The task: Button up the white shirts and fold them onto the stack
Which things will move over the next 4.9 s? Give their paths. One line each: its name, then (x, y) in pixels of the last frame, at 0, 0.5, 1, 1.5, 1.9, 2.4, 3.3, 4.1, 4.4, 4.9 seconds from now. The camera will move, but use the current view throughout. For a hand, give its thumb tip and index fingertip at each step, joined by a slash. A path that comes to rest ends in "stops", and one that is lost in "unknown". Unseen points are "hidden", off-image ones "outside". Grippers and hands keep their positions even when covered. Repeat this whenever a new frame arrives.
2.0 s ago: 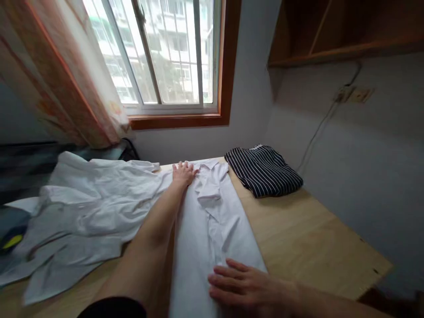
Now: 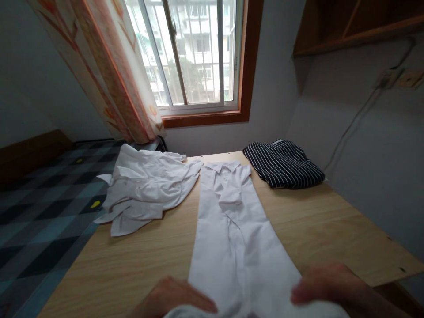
white shirt: (235, 243) (237, 235) (235, 226) (229, 206) (232, 216) (234, 225) (233, 228) (231, 223) (233, 223) (236, 187)
left hand: outside/(204, 306) (194, 217)/(206, 219) (207, 188)/(205, 187) (250, 259)/(243, 215) (241, 265)/(231, 222) (231, 221)/(224, 196) (213, 209)/(211, 189) (209, 243)/(204, 217) (202, 238)/(202, 234) (207, 214)/(209, 203)
right hand: (312, 298)/(290, 289) (277, 213)/(267, 215) (250, 187)/(250, 183) (229, 227)/(230, 198) (239, 256)/(238, 218) (226, 206)/(228, 184) (249, 201)/(252, 186) (267, 237)/(263, 218) (271, 232)/(265, 221) (259, 192)/(249, 185)

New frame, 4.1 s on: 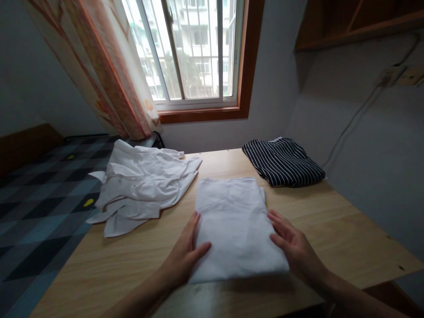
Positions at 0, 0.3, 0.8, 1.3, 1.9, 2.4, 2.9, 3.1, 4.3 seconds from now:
white shirt: (233, 224) (237, 225) (243, 187) (297, 95) (291, 151) (288, 158) (282, 167) stops
white shirt: (148, 181) (148, 181) (148, 181) (148, 181) (148, 181) (147, 179) (154, 181) (156, 185) (215, 177)
left hand: (208, 242)/(203, 215) (201, 238)/(201, 233) (206, 213)/(208, 201) (259, 119)/(254, 107) (275, 176)/(265, 169) (197, 177)/(193, 171) (164, 168)/(166, 169) (206, 176)/(206, 179) (170, 212)/(169, 202)
right hand: (268, 235)/(263, 216) (273, 231)/(266, 219) (260, 189)/(249, 182) unknown

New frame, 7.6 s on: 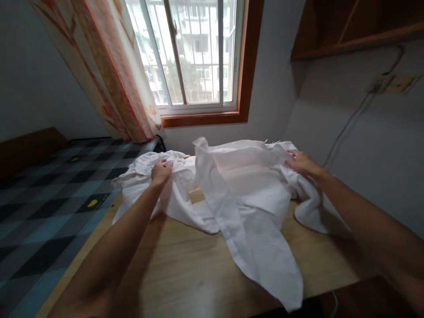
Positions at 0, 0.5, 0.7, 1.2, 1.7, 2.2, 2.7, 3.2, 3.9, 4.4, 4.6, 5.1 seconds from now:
white shirt: (242, 185) (243, 193) (242, 192) (233, 190) (233, 190) (229, 182) (244, 213) (238, 213) (221, 209) (223, 207) (223, 208) (214, 213)
left hand: (175, 163)/(170, 161) (233, 230)/(231, 213) (223, 219)/(229, 219) (144, 158)/(143, 154) (181, 219)/(189, 203) (161, 180)/(166, 174) (194, 206)/(204, 201) unknown
right hand: (283, 159)/(285, 154) (279, 180)/(280, 179) (279, 175)/(278, 175) (298, 123)/(303, 119) (252, 241)/(246, 214) (267, 197)/(261, 199) (299, 226)/(274, 216) (250, 161)/(250, 152) (256, 153)/(258, 143) (315, 183)/(320, 181) (326, 182)/(327, 184) (264, 268)/(243, 257)

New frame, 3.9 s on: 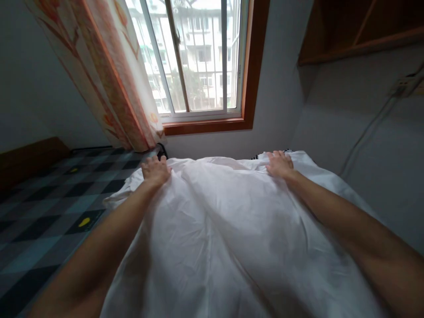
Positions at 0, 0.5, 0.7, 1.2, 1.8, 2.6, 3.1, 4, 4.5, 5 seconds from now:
white shirt: (229, 234) (231, 232) (231, 234) (223, 254) (222, 252) (216, 248) (205, 243) (213, 247) (223, 243) (223, 248)
left hand: (171, 165)/(166, 161) (264, 311)/(268, 254) outside/(267, 263) (223, 216)/(237, 214) (224, 205)/(213, 190) (239, 197)/(237, 199) (262, 246)/(262, 231) (280, 300)/(275, 306) (175, 187)/(166, 180) (168, 181)/(163, 181)
right hand: (267, 165)/(269, 154) (342, 203)/(347, 200) (358, 204)/(358, 205) outside outside (283, 209)/(271, 202) (337, 148)/(338, 145) (305, 143)/(302, 144) (289, 168)/(287, 165) (244, 211)/(242, 196)

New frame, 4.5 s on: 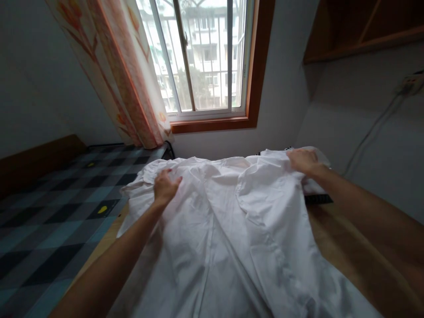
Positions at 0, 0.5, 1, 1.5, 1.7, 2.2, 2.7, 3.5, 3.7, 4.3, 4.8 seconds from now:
white shirt: (225, 230) (225, 234) (240, 244) (236, 247) (246, 247) (248, 238) (248, 235) (239, 233) (241, 234) (236, 226) (234, 224)
left hand: (183, 178)/(174, 172) (176, 173)/(172, 173) (216, 235)/(217, 218) (169, 250)/(182, 230) (201, 302)/(217, 260) (182, 193)/(181, 195) (168, 157)/(167, 154) (206, 181)/(207, 168) (233, 211)/(232, 192) unknown
right hand: (289, 163)/(287, 161) (245, 202)/(243, 189) (244, 198)/(240, 186) (224, 221)/(224, 224) (245, 221)/(242, 226) (258, 237)/(248, 226) (255, 241)/(247, 219) (254, 222)/(247, 208) (251, 203)/(248, 186) (250, 168)/(250, 160) (246, 168)/(245, 166)

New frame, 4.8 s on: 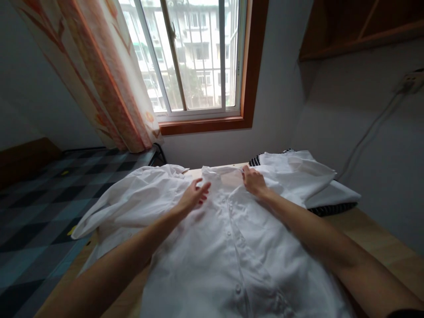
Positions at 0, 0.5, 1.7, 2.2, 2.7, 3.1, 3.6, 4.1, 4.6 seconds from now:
white shirt: (233, 246) hidden (237, 254) (240, 262) (240, 259) (241, 258) (241, 261) (244, 271) (244, 267)

